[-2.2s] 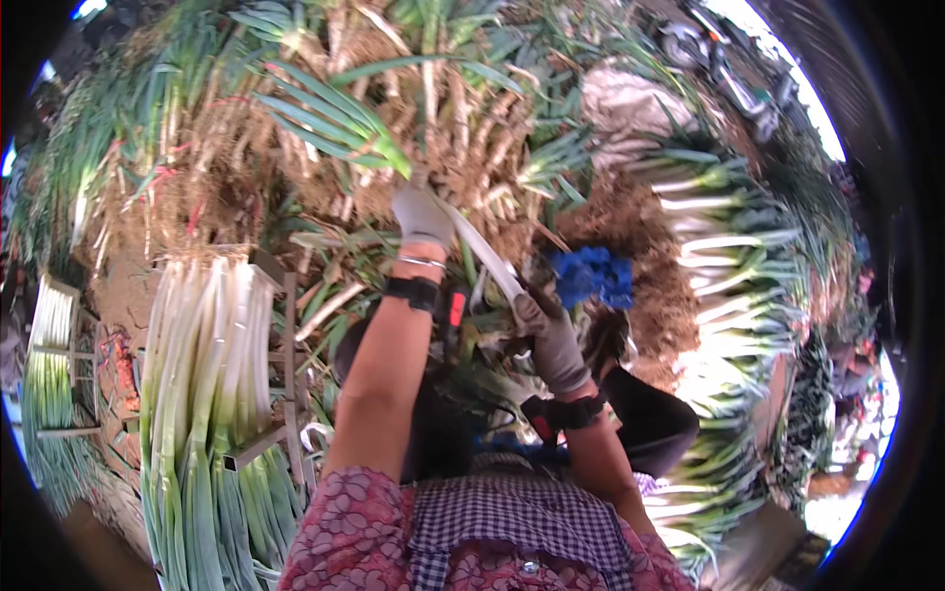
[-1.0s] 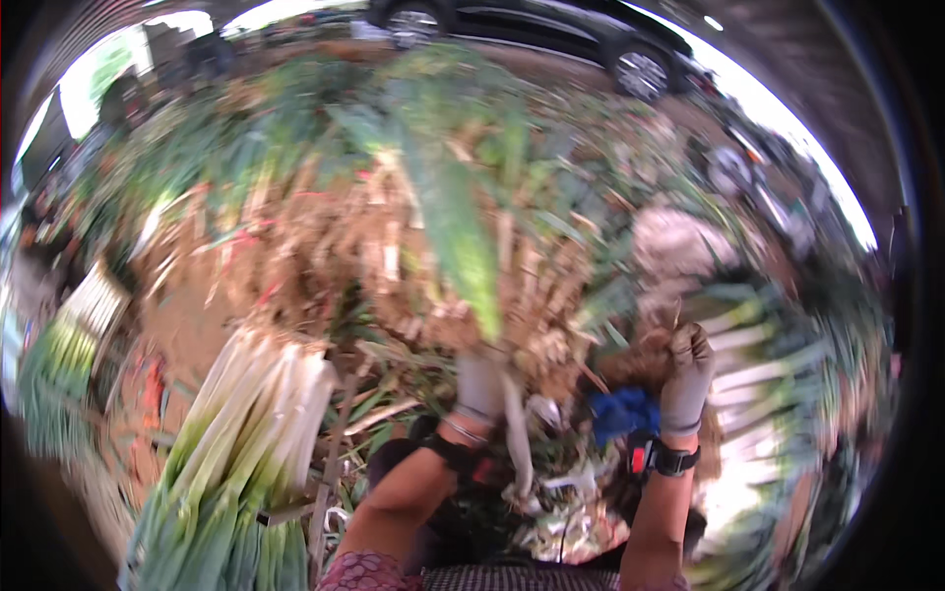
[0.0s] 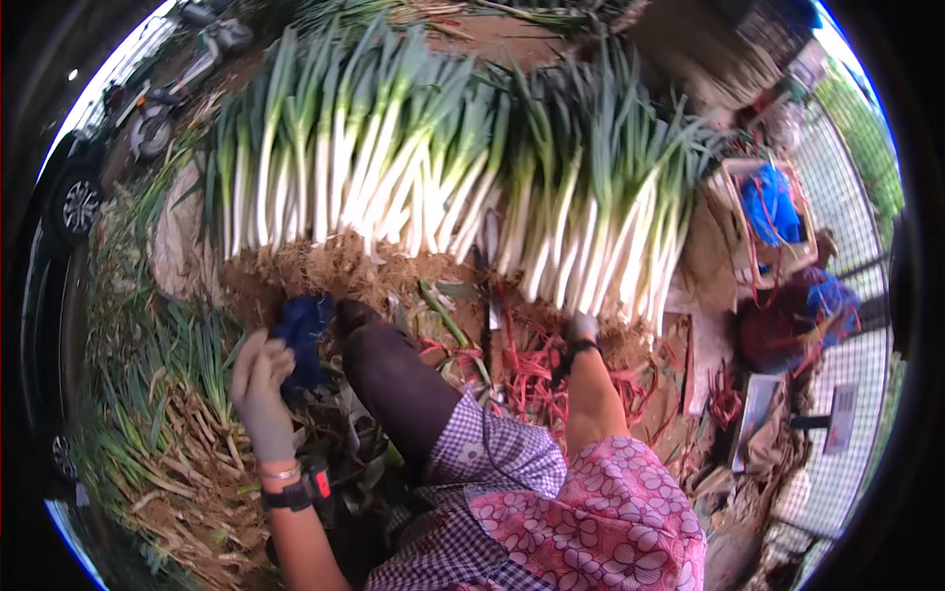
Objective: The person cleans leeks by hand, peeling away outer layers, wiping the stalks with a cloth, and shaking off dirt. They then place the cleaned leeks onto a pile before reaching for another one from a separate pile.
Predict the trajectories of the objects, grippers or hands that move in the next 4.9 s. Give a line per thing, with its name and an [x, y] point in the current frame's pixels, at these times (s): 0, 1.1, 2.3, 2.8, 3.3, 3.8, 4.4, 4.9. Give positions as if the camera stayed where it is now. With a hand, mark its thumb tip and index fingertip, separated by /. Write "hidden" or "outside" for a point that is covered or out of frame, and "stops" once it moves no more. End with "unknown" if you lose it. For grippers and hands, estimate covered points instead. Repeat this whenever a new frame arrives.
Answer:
thick leek with long green leaves: hidden [142, 474] [213, 534] [215, 547] [226, 555] [219, 556] [221, 555] [234, 554]
left hand: [270, 354]/[272, 333] [224, 522]/[218, 511] [201, 545]/[195, 520] [204, 557]/[198, 539] [202, 562]/[194, 545] [202, 568]/[195, 553] [203, 564]/[196, 551] [209, 556]/[209, 543]
right hand: [570, 312]/[578, 308] [195, 483]/[178, 466] [294, 525]/[264, 508] [230, 541]/[220, 535] [249, 552]/[239, 551] [248, 545]/[216, 536] [246, 548]/[226, 536] [244, 556]/[232, 541]

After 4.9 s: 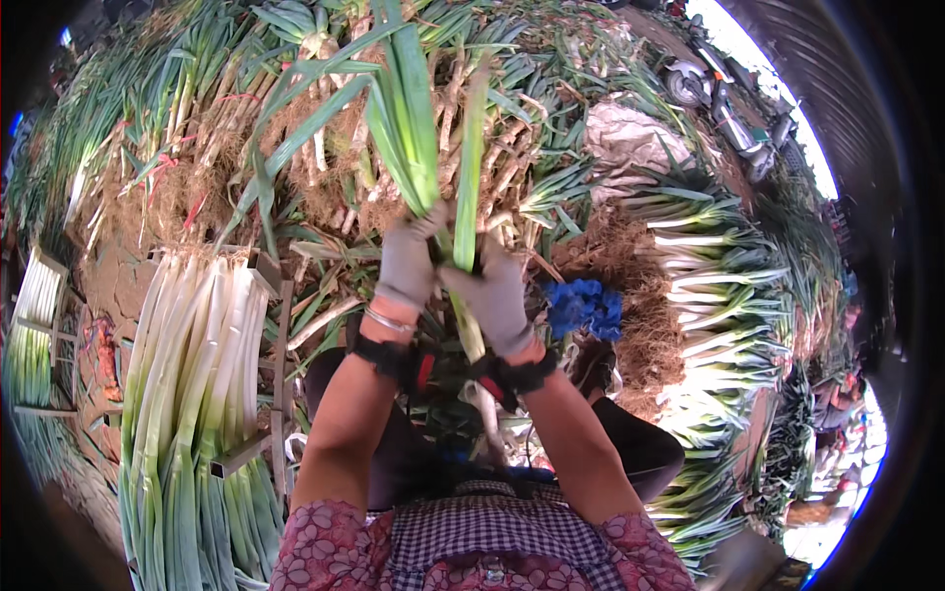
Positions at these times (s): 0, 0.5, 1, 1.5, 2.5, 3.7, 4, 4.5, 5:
thick leek with long green leaves: [440, 248] [432, 242] [445, 226] [442, 229] [401, 225] [433, 210] [430, 224] [454, 237] [447, 216]
left hand: [437, 201]/[450, 203] [414, 195]/[437, 195] [436, 204]/[443, 201] [441, 195]/[442, 196] [394, 164]/[394, 171] [375, 160]/[380, 174] [365, 166]/[369, 181] [360, 175]/[372, 190] [372, 168]/[381, 181]
right hand: [447, 272]/[463, 253] [508, 336]/[525, 303] [462, 304]/[450, 276] [460, 263]/[467, 233] [527, 410]/[540, 404] [525, 391]/[530, 363] [563, 329]/[545, 322] [563, 306]/[555, 290] [554, 346]/[559, 316]

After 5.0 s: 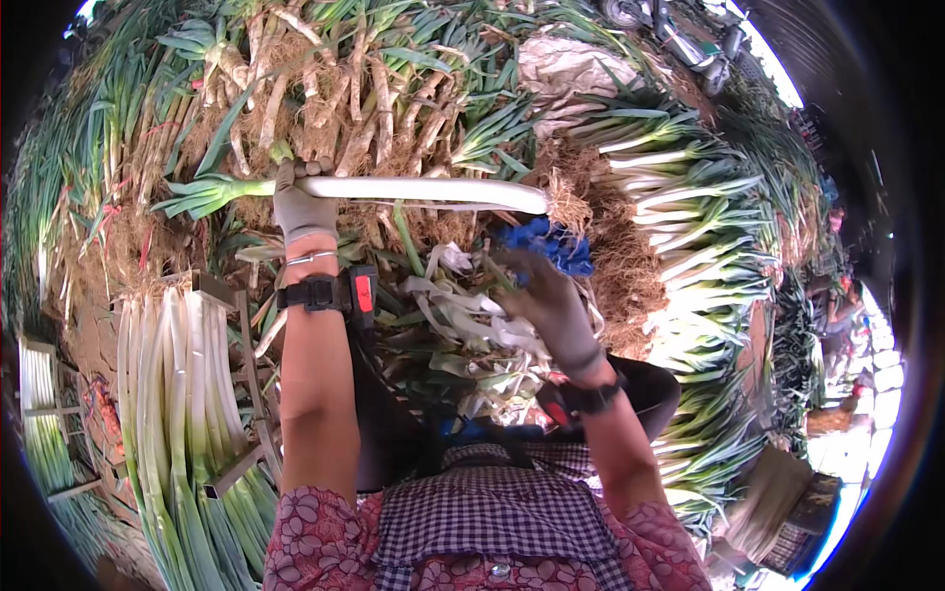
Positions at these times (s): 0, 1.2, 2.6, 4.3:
thick leek with long green leaves: [369, 188] [675, 109] hidden hidden
slender leek with drooping leaves: hidden hidden [352, 44] [372, 197]
left hand: [283, 160]/[294, 171] [600, 176]/[605, 154] [411, 249]/[413, 227] [362, 168]/[367, 160]
right hand: [497, 302]/[501, 267] [624, 175]/[612, 169] [351, 108]/[351, 108] [444, 287]/[441, 277]

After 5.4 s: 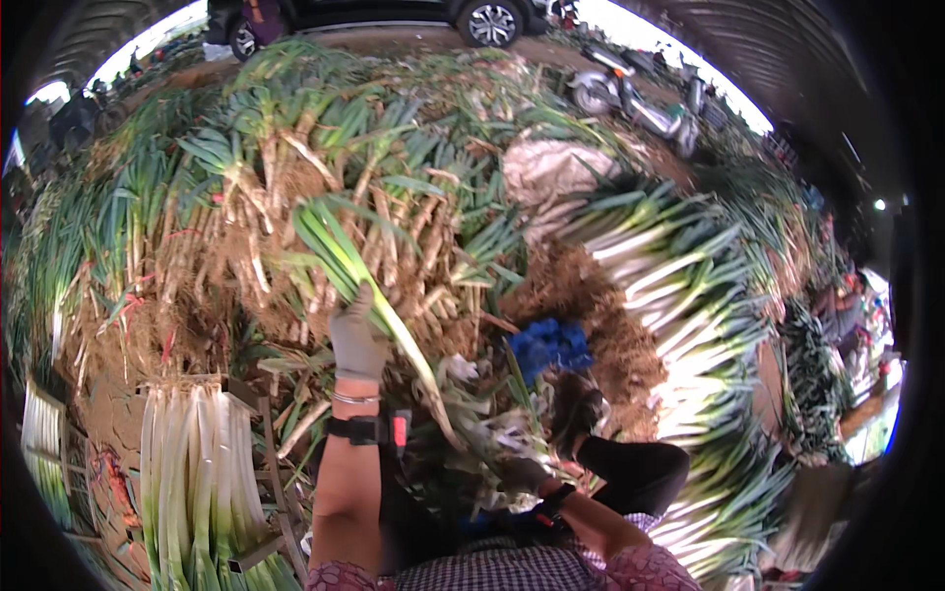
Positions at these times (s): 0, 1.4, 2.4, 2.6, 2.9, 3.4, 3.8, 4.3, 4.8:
slender leek with drooping leaves: [381, 306] [386, 329] [368, 324] [378, 301] [385, 315] [371, 299] [376, 325] [363, 312] [348, 308]
left hand: [366, 281]/[375, 283] [362, 277]/[382, 272] [332, 277]/[347, 272] [350, 281]/[367, 270] [360, 290]/[369, 280] [344, 283]/[351, 278] [352, 299]/[365, 296] [320, 285]/[337, 279] [356, 293]/[374, 288]
right hand: [485, 476]/[489, 456] [487, 464]/[488, 450] [462, 400]/[472, 370] [434, 385]/[444, 356] [418, 341]/[427, 326] [429, 368]/[440, 336] [417, 370]/[430, 357] [472, 366]/[484, 345] [423, 334]/[424, 329]

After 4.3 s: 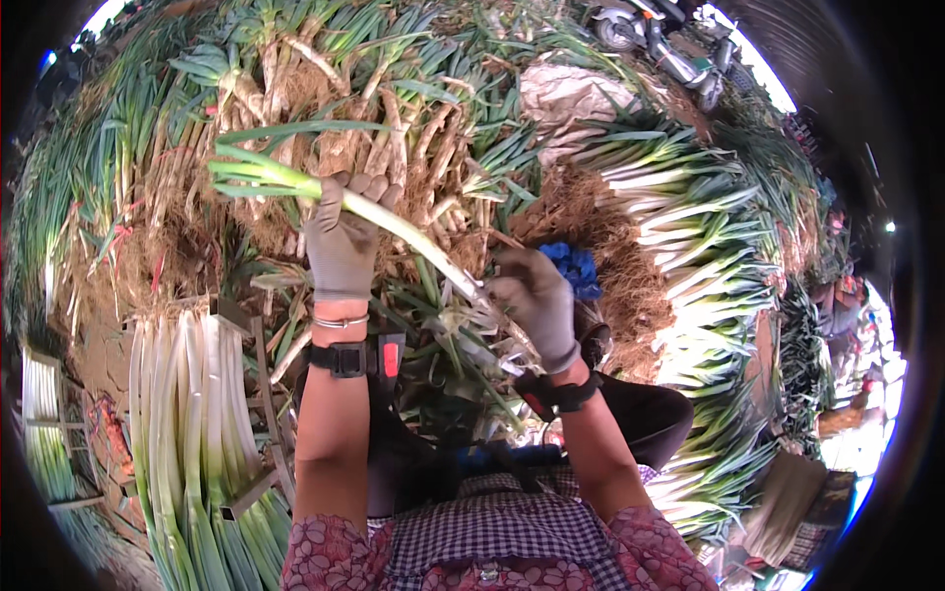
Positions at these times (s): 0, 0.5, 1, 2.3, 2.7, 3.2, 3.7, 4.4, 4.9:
slender leek with drooping leaves: [376, 214] [358, 209] [362, 213] [334, 224] [345, 182] [333, 209] [311, 209] [339, 215] [343, 208]
left hand: [329, 181]/[348, 176] [371, 190]/[391, 187] [347, 182]/[378, 177] [288, 188]/[309, 177] [362, 181]/[378, 176] [308, 192]/[310, 196] [302, 191]/[303, 198] [389, 207]/[396, 204] [374, 204]/[383, 198]
right hand: [494, 282]/[508, 261] [442, 243]/[442, 237] [432, 280]/[438, 261] [533, 284]/[536, 271] [445, 269]/[459, 249] [608, 280]/[596, 276] [512, 304]/[501, 307] [439, 217]/[440, 214] [438, 240]/[440, 231]

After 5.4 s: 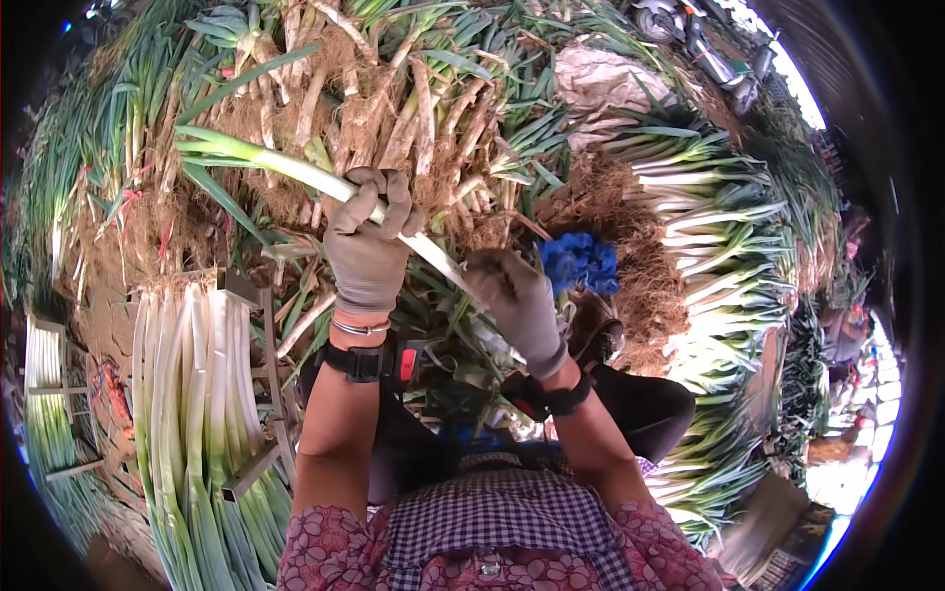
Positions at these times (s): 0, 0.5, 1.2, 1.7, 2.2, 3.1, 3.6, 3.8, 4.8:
slender leek with drooping leaves: [362, 199] [363, 203] [391, 188] [384, 194] [404, 186] [757, 284] [661, 489] hidden hidden
left hand: [373, 189]/[377, 182] [365, 189]/[368, 183] [379, 153]/[408, 150] [374, 162]/[394, 166] [404, 181]/[404, 173] [816, 299]/[833, 257] [619, 313]/[624, 292] [581, 310]/[582, 297] [448, 261]/[448, 236]
right hand: [475, 270]/[475, 261] [466, 266]/[472, 268] [468, 318]/[465, 309] [514, 350]/[511, 319] [564, 405]/[552, 379] [676, 448]/[681, 438] [589, 447]/[588, 450] [613, 466]/[614, 468] [373, 94]/[388, 79]

